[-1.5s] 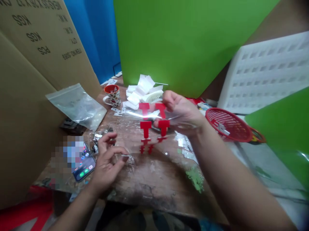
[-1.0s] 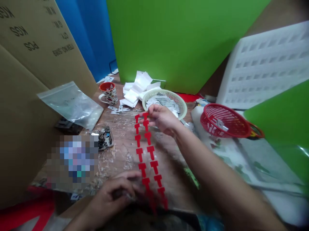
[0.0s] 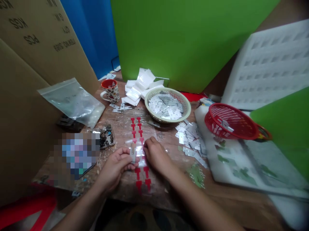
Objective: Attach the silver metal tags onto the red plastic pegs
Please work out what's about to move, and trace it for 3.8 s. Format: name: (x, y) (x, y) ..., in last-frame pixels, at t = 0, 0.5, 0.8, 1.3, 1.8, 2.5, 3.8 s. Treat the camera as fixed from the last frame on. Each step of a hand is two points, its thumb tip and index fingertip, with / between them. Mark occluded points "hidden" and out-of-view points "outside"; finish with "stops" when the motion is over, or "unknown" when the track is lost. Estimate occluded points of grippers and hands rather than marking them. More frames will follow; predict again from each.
silver metal tag: (133, 153) (132, 146) (131, 146) (131, 145) (134, 147) (145, 153) (146, 152)
red T-shaped sticker: hidden hidden hidden (143, 146) (149, 149) (147, 151) (146, 149)
left hand: (136, 155)/(131, 153) (137, 147)/(133, 146) (135, 146)/(132, 145) (134, 147)/(132, 145) (138, 149)/(137, 146) (150, 157)/(150, 149) (151, 153)/(151, 150)
right hand: (146, 146)/(144, 146) (146, 146)/(144, 146) (147, 147)/(143, 144) (146, 149)/(143, 149) (151, 146)/(151, 145) (151, 152)/(150, 151) (153, 146)/(150, 146)

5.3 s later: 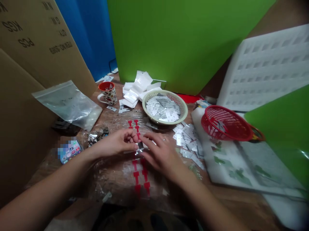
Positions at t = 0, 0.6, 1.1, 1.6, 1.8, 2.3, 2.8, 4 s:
silver metal tag: (140, 148) (135, 174) (129, 145) (129, 145) (129, 144) (129, 147) (141, 154) (143, 155)
red T-shaped sticker: (140, 144) (140, 144) (140, 142) (140, 141) (140, 141) (145, 140) (143, 150) (142, 150)
left hand: (140, 145)/(136, 142) (139, 175)/(135, 176) (133, 141)/(130, 144) (132, 141)/(129, 144) (133, 141)/(128, 144) (134, 142)/(131, 144) (148, 156)/(147, 146) (147, 152)/(149, 147)
right hand: (145, 151)/(141, 138) (141, 178)/(135, 169) (143, 141)/(141, 140) (143, 144)/(139, 144) (143, 143)/(140, 142) (149, 139)/(148, 139) (146, 150)/(147, 148) (149, 147)/(148, 147)

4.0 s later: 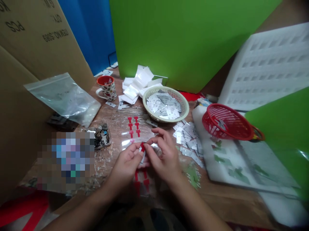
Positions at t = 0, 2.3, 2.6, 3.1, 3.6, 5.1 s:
silver metal tag: hidden hidden (131, 145) (128, 149) (128, 148) (140, 158)
left hand: (147, 150)/(149, 145) (125, 104)/(123, 101) (135, 149)/(132, 149) (134, 149)/(131, 147) (133, 149)/(131, 147) (144, 162)/(148, 154)
right hand: (150, 145)/(148, 144) (147, 158)/(144, 158) (145, 157)/(144, 157) (146, 160)/(141, 159) (149, 156)/(146, 158) (145, 155)/(144, 154)

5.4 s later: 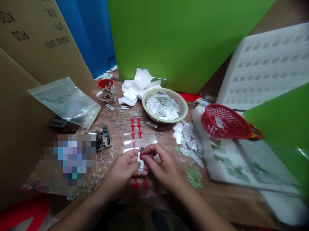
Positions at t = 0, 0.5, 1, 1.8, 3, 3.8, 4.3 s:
silver metal tag: (141, 158) (143, 158) (143, 158) (145, 164) hidden hidden hidden
silver metal tag: hidden hidden hidden hidden hidden (146, 159) (130, 145)
left hand: (146, 162)/(148, 154) (149, 156)/(150, 154) (151, 158)/(151, 154) (149, 162)/(151, 163) (149, 144)/(143, 130) (147, 153)/(150, 156) (135, 143)/(132, 147)
right hand: (145, 155)/(144, 154) (150, 152)/(147, 152) (150, 150)/(147, 151) (156, 140)/(150, 153) (156, 129)/(155, 128) (151, 158)/(159, 164) (145, 166)/(142, 168)

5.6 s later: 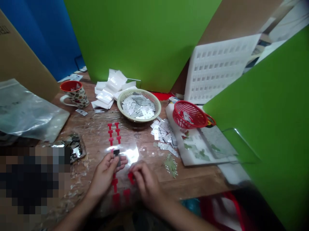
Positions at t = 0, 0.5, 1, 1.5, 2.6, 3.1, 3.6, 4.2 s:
silver metal tag: (116, 157) (132, 161) (132, 161) (132, 163) (131, 162) (131, 158) hidden hidden
red T-shaped sticker: (131, 177) (134, 157) (134, 157) (133, 158) (131, 155) (133, 157) hidden hidden
left hand: (121, 156)/(121, 157) (137, 166)/(139, 158) (138, 164)/(139, 159) (140, 161)/(140, 159) (136, 159)/(137, 159) (134, 156)/(134, 161) (107, 110)/(105, 106) (106, 135)/(107, 136)
right hand: (137, 171)/(132, 173) (135, 159)/(137, 156) (136, 160)/(136, 157) (138, 153)/(137, 155) (138, 150)/(135, 146) (133, 147)/(136, 152) (175, 119)/(168, 119) (118, 156)/(115, 158)

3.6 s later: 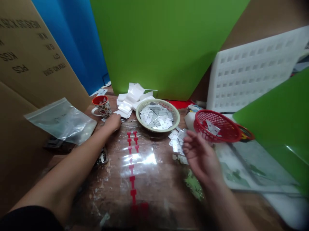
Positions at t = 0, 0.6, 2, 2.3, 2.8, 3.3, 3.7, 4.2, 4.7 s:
silver metal tag: hidden (126, 140) (119, 161) (120, 161) (120, 162) (131, 169) stops
red T-shaped sticker: (131, 168) hidden hidden hidden (140, 164) (132, 169) (132, 168) (133, 165) (133, 165)
left hand: (127, 119)/(126, 116) (127, 145)/(128, 145) (126, 162)/(126, 161) (126, 162)/(125, 161) (127, 163)/(125, 164) (135, 173)/(136, 172) (136, 173)/(136, 173) (138, 169)/(137, 176) (137, 169)/(136, 175)
right hand: (198, 132)/(190, 131) (137, 166)/(134, 167) (134, 165)/(131, 161) (134, 169)/(132, 170) (141, 161)/(139, 162) (137, 167)/(135, 167) (137, 167)/(135, 167) (139, 160)/(136, 162) (139, 160)/(137, 162)

